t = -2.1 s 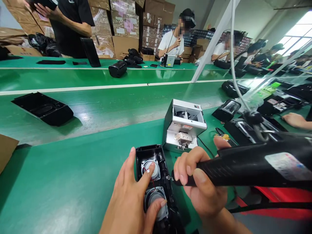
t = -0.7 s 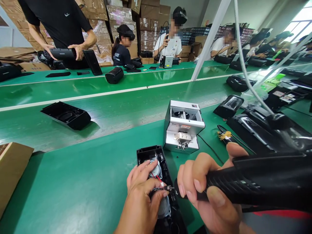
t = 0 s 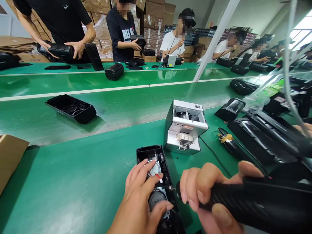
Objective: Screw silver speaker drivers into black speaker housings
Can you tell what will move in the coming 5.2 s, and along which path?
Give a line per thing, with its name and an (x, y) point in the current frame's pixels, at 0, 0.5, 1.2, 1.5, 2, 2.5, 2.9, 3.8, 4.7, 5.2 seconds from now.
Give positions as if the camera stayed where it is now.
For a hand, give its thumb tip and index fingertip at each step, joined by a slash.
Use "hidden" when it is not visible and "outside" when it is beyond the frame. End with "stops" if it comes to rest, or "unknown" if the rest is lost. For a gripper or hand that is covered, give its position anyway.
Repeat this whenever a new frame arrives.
black electric screwdriver: (253, 204) (244, 205) (233, 205) (227, 201) (231, 188) outside (243, 110) (214, 141) (191, 146) (252, 111)
black speaker housing: (158, 191) (158, 191) (158, 191) (159, 191) (159, 193) (154, 183) (158, 178) (158, 179) (157, 178) (151, 170)
left hand: (163, 200)/(163, 178) (153, 188)/(161, 191) (156, 199)/(160, 170) (157, 200)/(159, 170) (157, 196)/(161, 171) (149, 190)/(148, 165) (153, 176)/(149, 154) (151, 180)/(150, 153) (152, 177)/(149, 154) (148, 166)/(142, 148)

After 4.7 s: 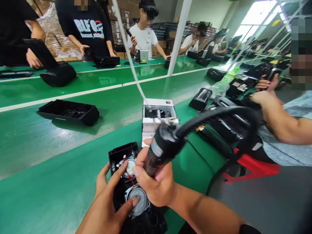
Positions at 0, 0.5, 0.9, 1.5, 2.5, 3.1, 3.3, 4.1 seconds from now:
black electric screwdriver: (160, 150) (205, 106) (213, 141) (172, 114) (204, 215) (196, 188) (193, 174) hidden
black speaker housing: (136, 190) (130, 182) (132, 187) (132, 184) (135, 186) stops
left hand: (130, 190)/(125, 165) (125, 179)/(117, 160) (126, 183)/(118, 160) (125, 181)/(118, 159) (128, 186)/(120, 160) stops
right hand: (133, 172)/(141, 158) (163, 124)/(179, 108) (178, 147)/(190, 127) (158, 130)/(167, 113) (184, 211)/(211, 172) (163, 188)/(180, 159) (158, 181)/(171, 155) unknown

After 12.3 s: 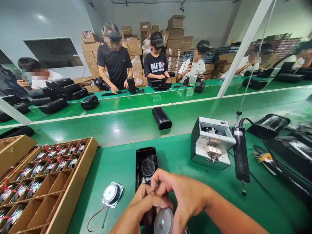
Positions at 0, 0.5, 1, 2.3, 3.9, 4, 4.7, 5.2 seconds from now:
black electric screwdriver: (241, 155) (241, 155) (241, 155) (241, 155) (267, 164) (269, 167) (261, 128) (224, 129)
black speaker housing: (148, 179) (160, 190) (163, 195) (163, 197) (176, 177) (177, 177) (186, 183) (185, 186)
silver speaker driver: (164, 222) (150, 178) (161, 182) (163, 184) (175, 173) (176, 173) (182, 170) (181, 171)
left hand: (160, 196)/(158, 198) (158, 190)/(153, 169) (158, 191)/(161, 181) (158, 191)/(162, 177) (174, 173)/(174, 161) (174, 173)/(174, 161) (181, 173)/(181, 160) (184, 173)/(180, 160)
right hand: outside/(155, 192) (168, 183)/(164, 157) (180, 202)/(172, 172) (180, 202)/(172, 172) (246, 157)/(251, 158) (249, 159)/(254, 160) (224, 134)/(235, 127) (201, 135)/(210, 133)

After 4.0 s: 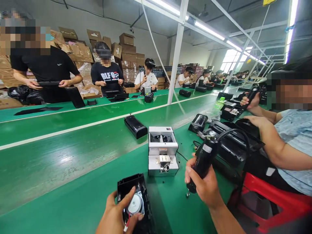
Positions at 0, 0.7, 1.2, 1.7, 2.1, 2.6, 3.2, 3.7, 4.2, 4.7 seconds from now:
black electric screwdriver: (201, 164) (185, 136) (162, 142) (154, 147) (146, 156) (164, 150) (192, 165) (183, 188) (191, 179) (215, 147)
black speaker housing: (136, 209) (145, 215) (143, 221) (142, 223) (144, 222) (140, 215) (150, 231) (150, 232) (145, 225) (140, 202)
silver speaker driver: (135, 203) (141, 198) (139, 201) (137, 202) (137, 202) (137, 202) (142, 200) (143, 199) (140, 199) (138, 199)
left hand: (130, 208)/(131, 188) (137, 205)/(137, 185) (139, 204)/(137, 186) (142, 203)/(137, 187) (140, 204)/(138, 192) (141, 203)/(136, 188) (137, 209)/(139, 187) (137, 210)/(139, 189) (142, 214)/(150, 213) (162, 225)/outside
right hand: (188, 163)/(192, 161) (163, 147)/(170, 138) (143, 155)/(152, 150) (138, 160)/(145, 149) (132, 170)/(140, 155) (144, 159)/(149, 150) (171, 168)/(183, 140) (160, 193)/(173, 169) (172, 185)/(185, 158) (184, 149)/(204, 128)

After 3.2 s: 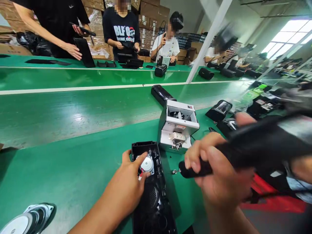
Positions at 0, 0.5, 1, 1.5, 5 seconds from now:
black electric screwdriver: (246, 148) (219, 170) (240, 164) (285, 133) (277, 209)
black speaker housing: (152, 189) (153, 190) (150, 184) (152, 167) (152, 167)
silver speaker driver: (28, 221) (28, 221) (28, 221) hidden (44, 194)
left hand: (143, 170)/(146, 154) (144, 171)/(147, 155) (148, 176)/(156, 177) (174, 192)/(177, 205) (66, 183)/(39, 192)
right hand: (204, 145)/(238, 114) (181, 167)/(207, 146) (204, 163)/(235, 138) (223, 127)/(275, 104) (290, 204)/(308, 171)

